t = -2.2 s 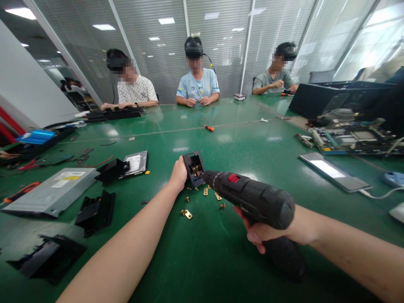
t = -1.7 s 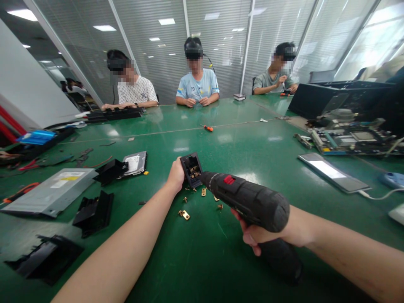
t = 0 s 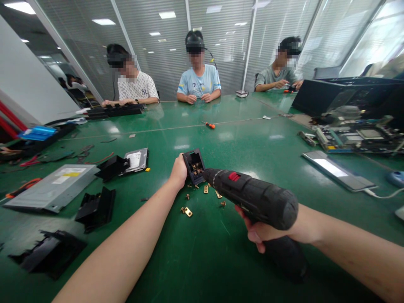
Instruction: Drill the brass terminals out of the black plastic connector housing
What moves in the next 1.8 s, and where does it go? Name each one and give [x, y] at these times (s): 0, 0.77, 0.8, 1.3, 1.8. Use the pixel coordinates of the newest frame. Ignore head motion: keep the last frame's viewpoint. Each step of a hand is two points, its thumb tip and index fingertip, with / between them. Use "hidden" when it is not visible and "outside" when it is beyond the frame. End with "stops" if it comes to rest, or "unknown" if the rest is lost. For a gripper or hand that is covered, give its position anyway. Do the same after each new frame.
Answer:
right hand: [247, 244]/[226, 183] [248, 248]/[227, 208] [249, 248]/[228, 209] [248, 248]/[223, 202] [247, 245]/[225, 203]

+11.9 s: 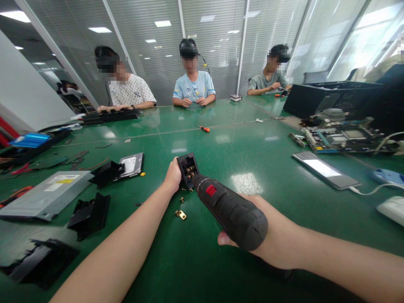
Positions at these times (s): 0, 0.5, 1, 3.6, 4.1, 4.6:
black cordless drill: [232, 214] [234, 214] [234, 213] [314, 206] [317, 210] [322, 212]
black plastic connector housing: hidden hidden [188, 170] [104, 199] stops
black plastic connector housing: [90, 215] [90, 215] [90, 215] hidden [108, 188] hidden
right hand: [219, 247]/[227, 227] [220, 246]/[229, 226] [220, 243]/[226, 224] [286, 217]/[271, 198] [288, 223]/[274, 221] [295, 220]/[271, 210]

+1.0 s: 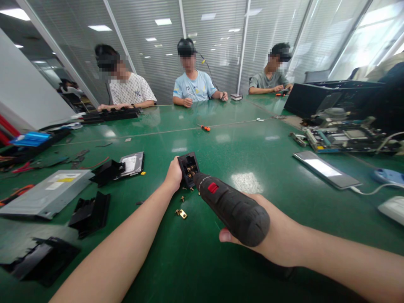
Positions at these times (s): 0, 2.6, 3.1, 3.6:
black cordless drill: [235, 212] [315, 206] [318, 210] [324, 211]
black plastic connector housing: [189, 169] [105, 197] stops
black plastic connector housing: [90, 214] hidden [109, 186] hidden
right hand: [220, 242]/[227, 223] [287, 217]/[272, 197] [289, 223]/[275, 220] [296, 220]/[272, 209]

